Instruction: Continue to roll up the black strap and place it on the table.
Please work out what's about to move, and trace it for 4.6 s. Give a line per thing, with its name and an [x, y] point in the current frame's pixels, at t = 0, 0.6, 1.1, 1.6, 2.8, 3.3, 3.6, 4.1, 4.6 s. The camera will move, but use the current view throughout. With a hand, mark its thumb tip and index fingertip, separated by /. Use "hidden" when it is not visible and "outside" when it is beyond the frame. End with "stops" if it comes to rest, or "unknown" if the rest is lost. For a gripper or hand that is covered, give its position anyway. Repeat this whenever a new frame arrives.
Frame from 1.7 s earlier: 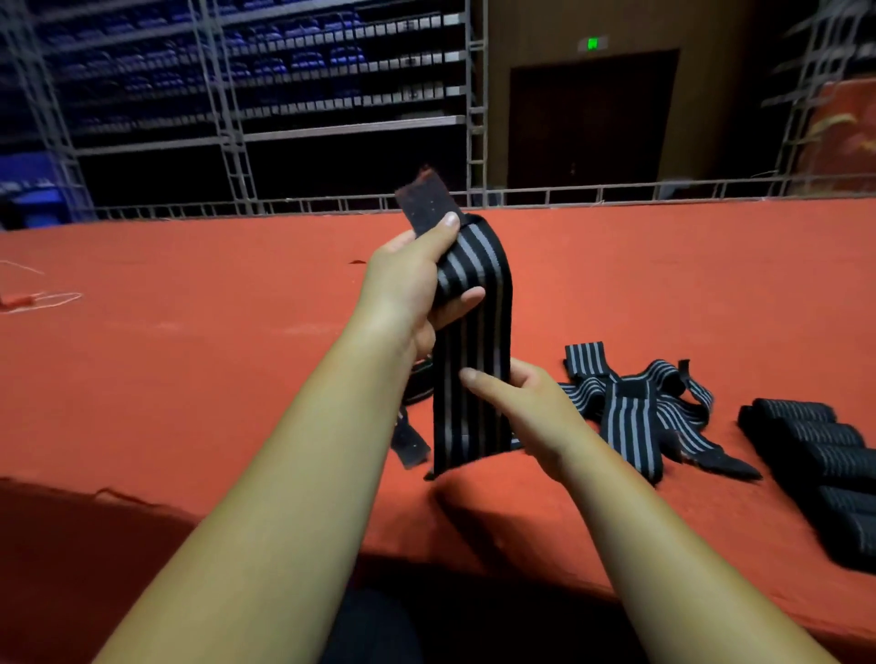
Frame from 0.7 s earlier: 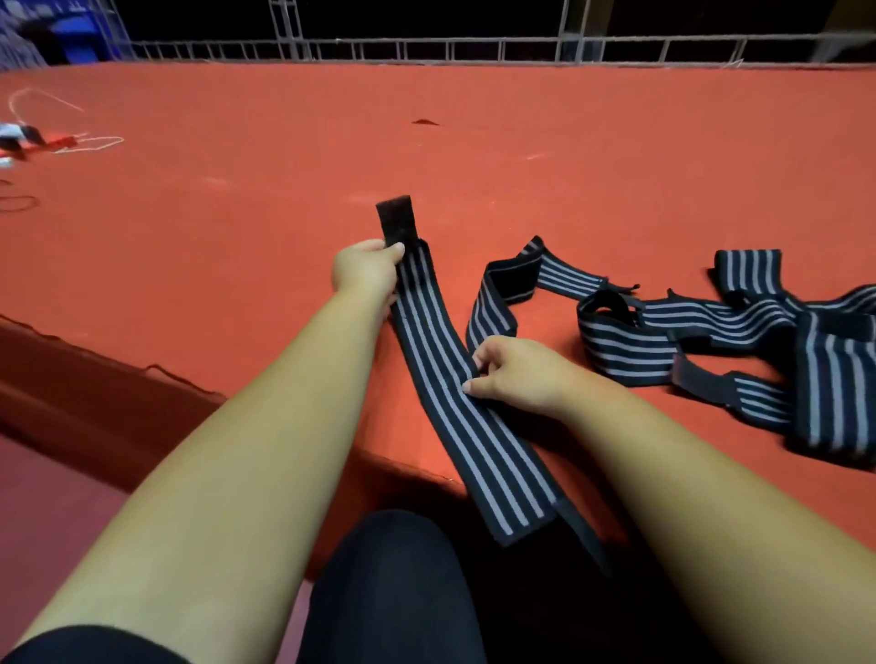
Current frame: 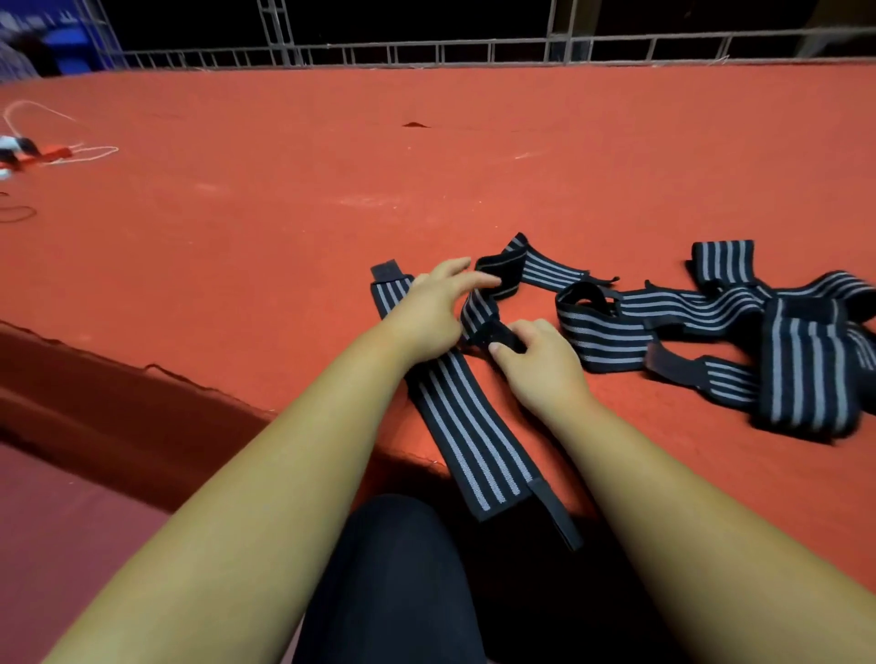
black strap with grey stripes: [449, 397] [449, 397] [449, 397] [449, 397] [449, 397] [449, 397] [449, 397] [436, 400] [439, 369]
black strap with grey stripes: [504, 274] [541, 302] [560, 259] [512, 348] [529, 408] [469, 399] [450, 392] [471, 425] [457, 393]
left hand: [447, 325]/[494, 282] [554, 311]/[561, 290] [559, 101]/[566, 94] [485, 188]/[483, 180] [487, 297]/[489, 293] [420, 267]/[423, 268] [375, 271]/[384, 272] [380, 277]/[383, 279] [407, 260]/[397, 259]
right hand: [492, 346]/[496, 346] [575, 274]/[573, 282] [563, 303]/[551, 292] [561, 397]/[543, 399] [533, 407]/[555, 417] [468, 395]/[501, 403] [432, 360]/[492, 383] [410, 324]/[452, 335] [427, 289]/[454, 300]

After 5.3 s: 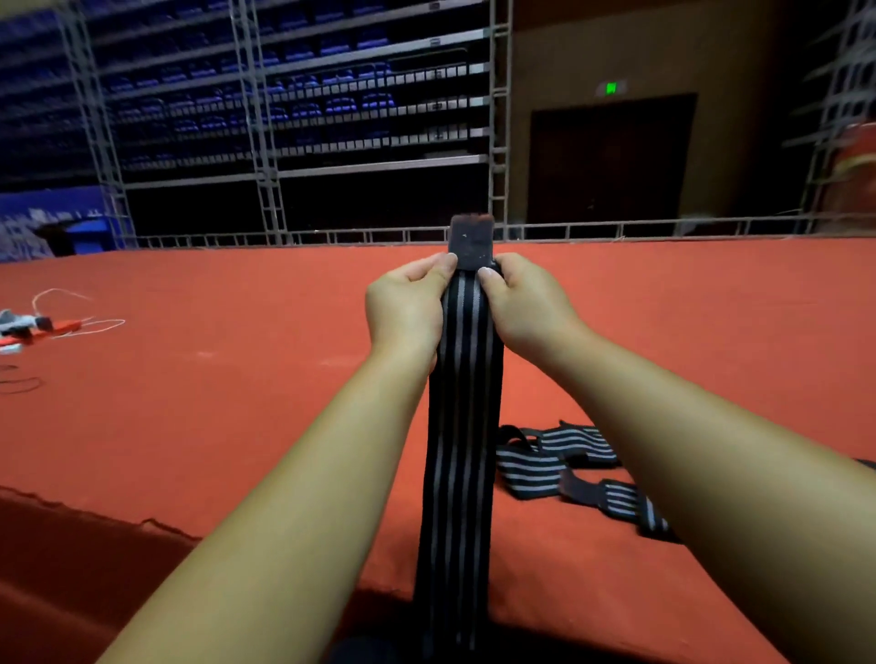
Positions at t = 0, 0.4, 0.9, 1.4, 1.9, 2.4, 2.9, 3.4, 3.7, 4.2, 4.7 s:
black strap with grey stripes: [460, 438] [591, 389] [666, 400] [613, 506] [571, 490] [561, 493] [560, 502] [562, 502] [566, 512] stops
black strap with grey stripes: [463, 431] [547, 380] [585, 389] [575, 495] [554, 497] [550, 513] [551, 522] [551, 517] [556, 532] [559, 529] [563, 523]
left hand: [455, 263]/[457, 262] [509, 178]/[505, 189] [565, 157]/[571, 145] [542, 357]/[558, 329] [556, 406]/[545, 396] [545, 419]/[540, 407] [536, 441]/[533, 428] [536, 437]/[541, 419] [538, 439]/[545, 425] [529, 449]/[553, 441] [554, 414]/[552, 442]
right hand: [486, 267]/[476, 274] [555, 181]/[536, 197] [625, 163]/[587, 147] [599, 348]/[570, 331] [560, 396]/[563, 370] [557, 430]/[548, 424] [558, 423]/[547, 424] [579, 419]/[542, 427] [603, 408]/[536, 435] [567, 436]/[548, 441] [582, 438]/[569, 407]

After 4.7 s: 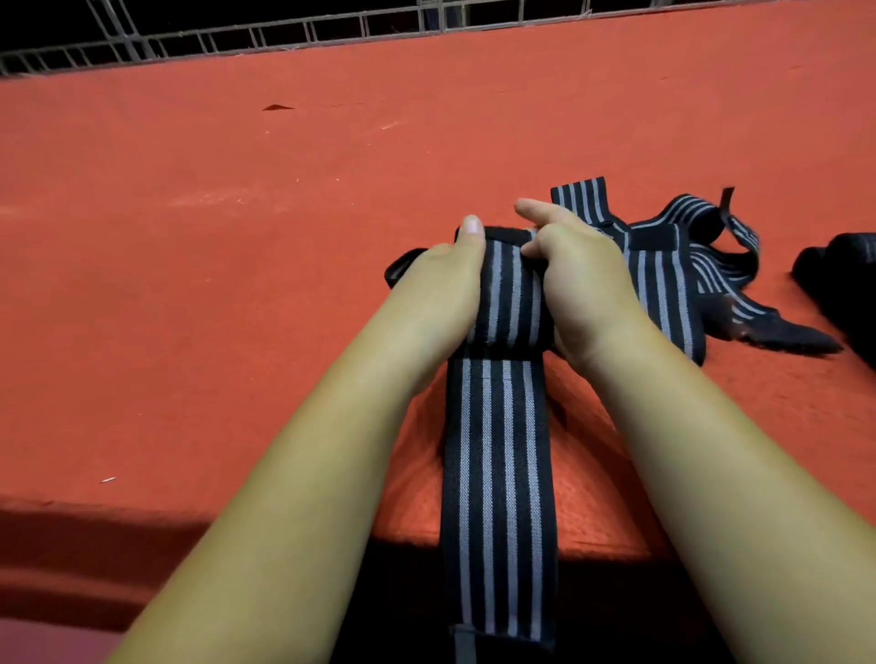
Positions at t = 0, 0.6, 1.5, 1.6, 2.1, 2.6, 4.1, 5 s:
black strap with grey stripes: [500, 383] [501, 366] [511, 335] [509, 321] [526, 314] [532, 305] [495, 284] [285, 323]
black strap with grey stripes: [500, 383] [501, 366] [511, 335] [509, 321] [526, 314] [532, 305] [495, 284] [285, 323]
left hand: [481, 213]/[484, 266] [479, 234]/[491, 231] [500, 279]/[496, 246] [494, 271]/[488, 235] [474, 296]/[513, 246] [524, 239]/[498, 214] [481, 271]/[500, 255] [274, 310]/[275, 314]
right hand: [530, 248]/[509, 203] [514, 231]/[493, 229] [548, 192]/[511, 233] [555, 199]/[500, 252] [553, 227]/[508, 267] [553, 266]/[531, 256] [518, 262]/[493, 269] [344, 311]/[336, 283]

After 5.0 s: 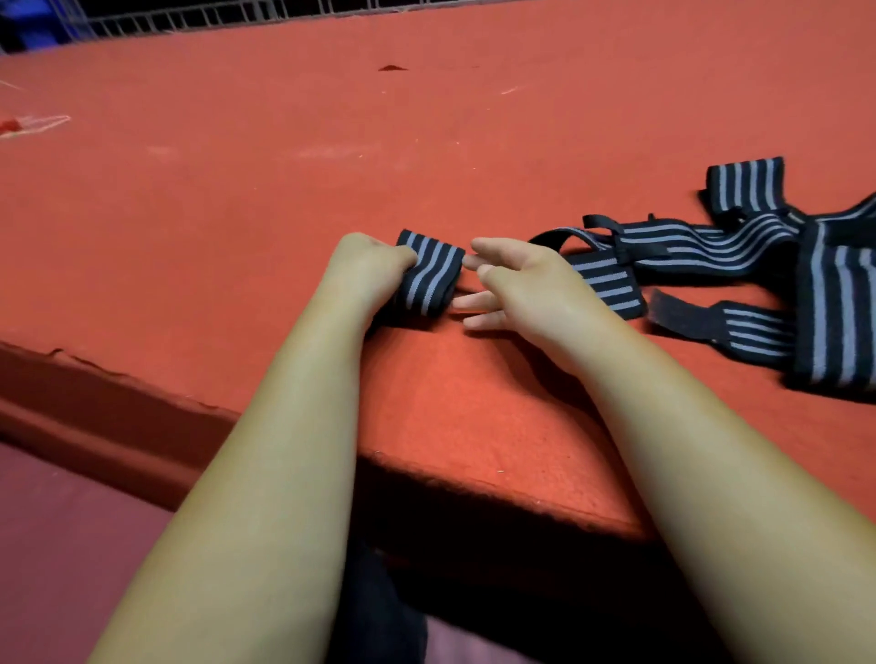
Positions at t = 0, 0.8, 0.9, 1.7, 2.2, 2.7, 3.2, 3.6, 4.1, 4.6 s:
black strap with grey stripes: [424, 277] [406, 274] stops
black strap with grey stripes: [424, 277] [406, 274] stops
black strap with grey stripes: [600, 278] [591, 288] [600, 276] [596, 294] [618, 345] [668, 389] [716, 394] [764, 394] outside hidden
tangled bunch of striped black straps: [808, 281] [808, 281] [808, 281] [808, 281] [808, 281] [777, 272] [782, 267] [799, 266] [783, 237] outside
left hand: [412, 263]/[412, 267] [541, 306]/[558, 267] [556, 302]/[554, 282] [529, 276]/[594, 216] [608, 247]/[634, 240] [642, 238]/[648, 199] [656, 296]/[662, 234] [705, 251]/[732, 217] [690, 140]/[680, 156] unknown
right hand: [489, 271]/[478, 242] [632, 293]/[607, 263] [610, 302]/[619, 266] [658, 273]/[635, 267] [695, 291]/[656, 248] [699, 331]/[679, 308] [679, 267]/[653, 286] [717, 300]/[694, 302] [868, 228]/[818, 224] unknown

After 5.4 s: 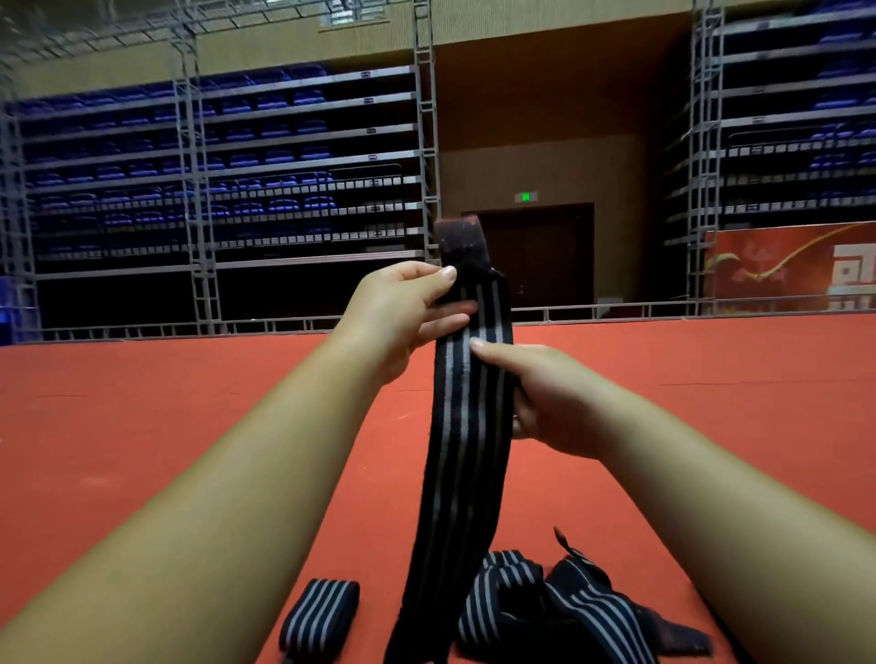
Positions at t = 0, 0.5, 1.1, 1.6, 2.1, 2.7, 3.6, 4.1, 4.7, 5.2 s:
black strap with grey stripes: [465, 438] [515, 629] outside outside outside outside stops
black strap with grey stripes: hidden hidden [513, 557] [513, 557] [530, 563] [546, 569] [532, 463] [505, 472] [492, 459] [533, 523]
left hand: [451, 276]/[455, 281] [431, 435]/[424, 436] [389, 556]/[388, 560] [411, 540]/[410, 540] [436, 585]/[441, 580] [529, 567]/[528, 555] [516, 426]/[508, 416] [508, 458]/[529, 419] [471, 452]/[504, 428] [418, 389]/[435, 384]
right hand: [473, 348]/[455, 362] [457, 519]/[452, 548] [446, 605]/[442, 592] [493, 562]/[511, 541] [520, 591]/[507, 558] [577, 546]/[555, 531] [581, 390]/[559, 418] [542, 369]/[527, 409] [530, 402]/[514, 414] [518, 497]/[507, 494]

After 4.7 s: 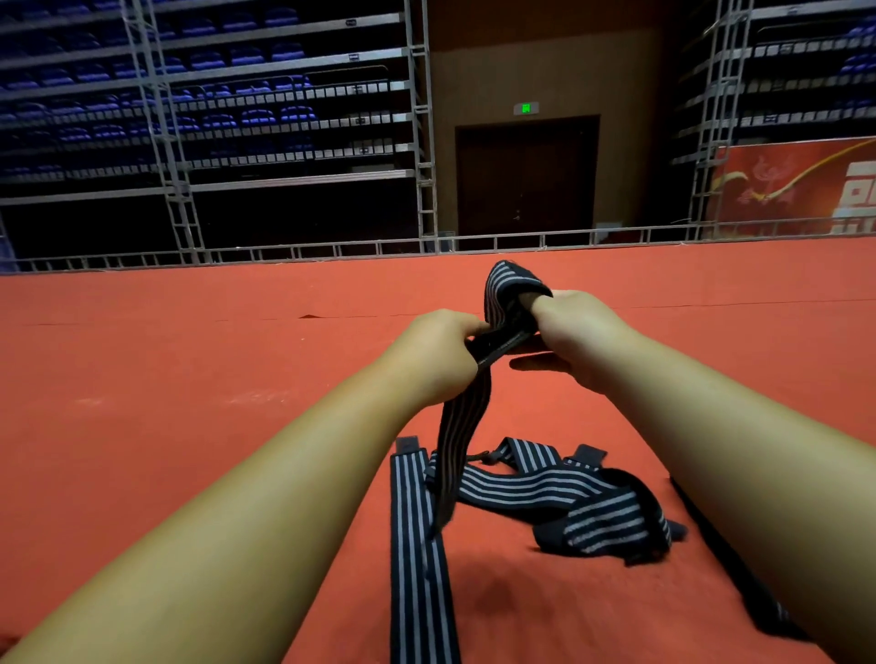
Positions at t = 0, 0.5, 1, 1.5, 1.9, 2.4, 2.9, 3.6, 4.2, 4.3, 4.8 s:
black strap with grey stripes: [482, 356] [523, 416] [477, 405] [432, 440] [421, 589] [419, 597] [415, 589] [474, 582] [476, 560] [477, 562] [482, 576]
tangled bunch of striped black straps: [568, 500] [568, 500] [568, 500] [568, 500] [568, 500] [568, 500] [568, 500] [568, 500] [568, 500] [565, 486] [537, 487]
left hand: [460, 355]/[495, 331] [403, 290]/[422, 284] [449, 241]/[440, 261] [418, 304]/[408, 298] [416, 431]/[414, 428] [406, 465]/[405, 463] [410, 451]/[411, 452] [438, 439]/[445, 429] [431, 431]/[432, 428] [429, 432]/[432, 432] [443, 447]/[436, 445]
right hand: [524, 304]/[506, 317] [508, 399]/[497, 396] [456, 290]/[442, 316] [433, 466]/[428, 481] [444, 574]/[447, 591] [442, 585]/[456, 587] [423, 581]/[439, 579] [496, 600]/[510, 598] [489, 493]/[490, 467] [480, 501]/[487, 469] [507, 442]/[515, 445]

